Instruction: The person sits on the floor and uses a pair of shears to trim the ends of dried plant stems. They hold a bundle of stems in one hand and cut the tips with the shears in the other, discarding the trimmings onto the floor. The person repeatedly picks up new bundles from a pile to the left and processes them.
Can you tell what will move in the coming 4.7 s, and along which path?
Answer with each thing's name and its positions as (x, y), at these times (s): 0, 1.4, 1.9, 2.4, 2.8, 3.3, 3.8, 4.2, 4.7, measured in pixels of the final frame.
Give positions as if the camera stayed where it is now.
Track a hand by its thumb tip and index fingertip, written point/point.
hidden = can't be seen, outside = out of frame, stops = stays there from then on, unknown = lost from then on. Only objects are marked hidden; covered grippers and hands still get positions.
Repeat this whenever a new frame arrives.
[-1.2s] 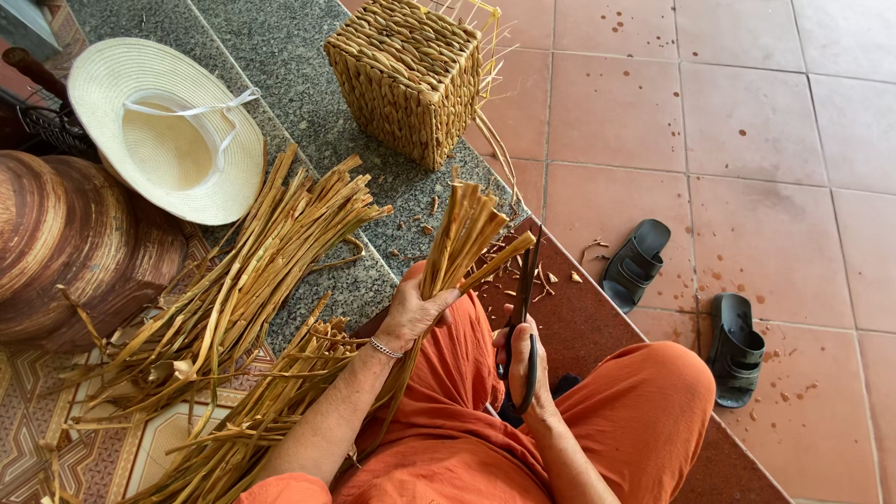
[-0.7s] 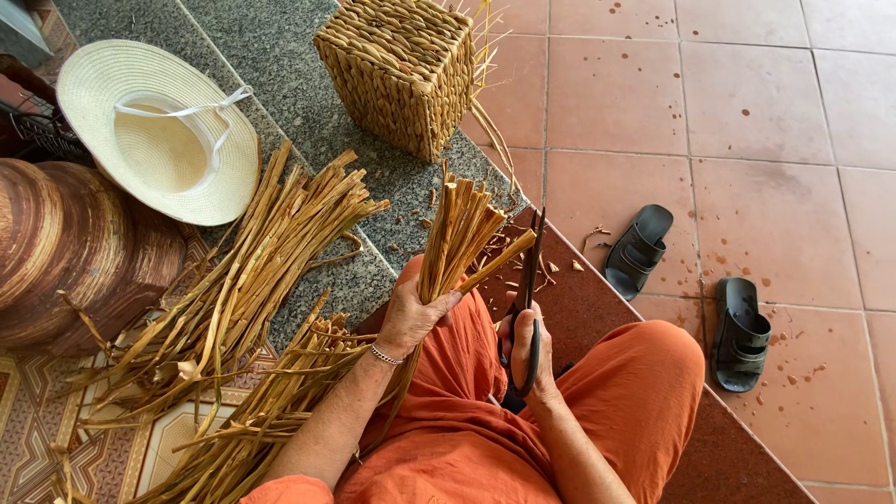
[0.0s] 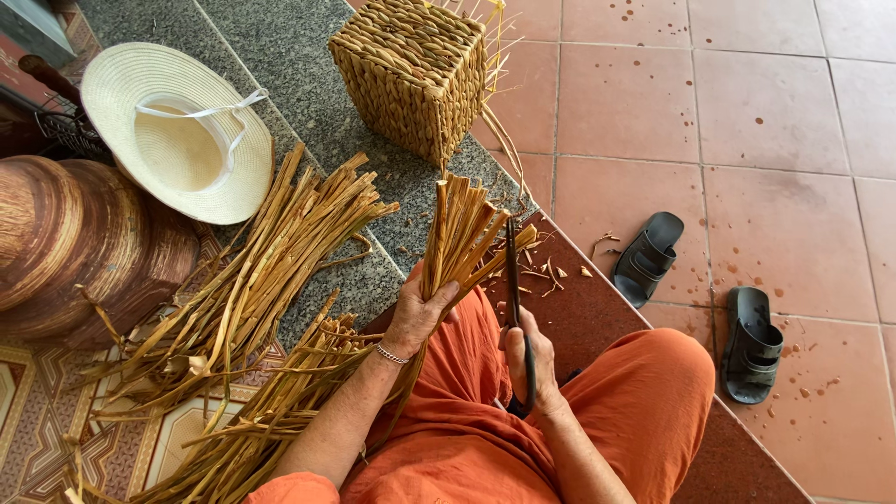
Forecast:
black metal shears: (515, 315) (513, 316) (520, 312) (529, 313) (518, 311) (524, 305) (537, 302) (528, 302) (528, 299)
bundle of dried plant stems: (431, 297) (432, 300) (437, 303) (437, 303) (437, 304) (449, 307) stops
left hand: (455, 284)/(454, 269) (458, 285)/(453, 266) (465, 292)/(468, 293) (465, 292)/(469, 291) (460, 286)/(472, 295) (474, 296)/(483, 301) (478, 298)/(482, 298) (484, 297)/(479, 291) (483, 297)/(477, 286)
right hand: (517, 327)/(510, 303) (517, 324)/(505, 304) (521, 319)/(508, 304) (524, 317)/(509, 307) (527, 320)/(499, 307) (525, 317)/(520, 289) (537, 310)/(525, 307) (520, 319)/(532, 286) (510, 317)/(531, 287)

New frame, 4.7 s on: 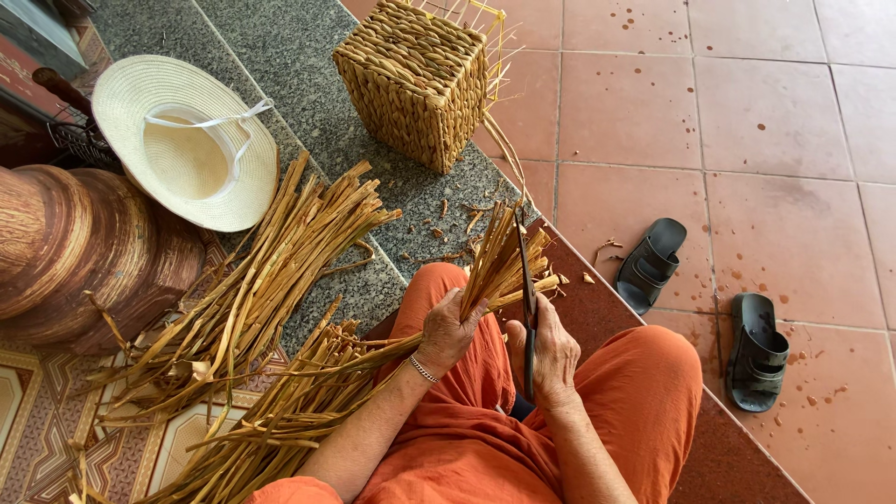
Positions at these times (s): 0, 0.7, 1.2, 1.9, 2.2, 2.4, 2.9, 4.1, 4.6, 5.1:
black metal shears: (529, 302) (523, 305) (584, 303) (524, 322) (523, 316) (534, 310) (539, 308) (543, 305) (551, 302) (537, 306)
bundle of dried plant stems: (456, 314) (461, 317) (435, 306) (409, 301) (415, 308) (423, 310) (428, 310) (433, 314) (409, 299) (295, 114)
left hand: (485, 302)/(479, 290) (489, 305)/(482, 301) (474, 306)/(472, 292) (427, 280)/(440, 272) (432, 294)/(445, 284) (441, 301)/(452, 294) (450, 306)/(460, 299) (463, 311)/(470, 309) (453, 293)/(454, 282) (305, 22)/(323, 45)
right hand: (511, 320)/(532, 291) (512, 318)/(518, 302) (587, 315)/(561, 293) (541, 315)/(504, 316) (531, 322)/(508, 305) (543, 317)/(519, 298) (541, 315)/(524, 300) (557, 321)/(519, 306) (568, 308)/(529, 295) (540, 313)/(520, 299)

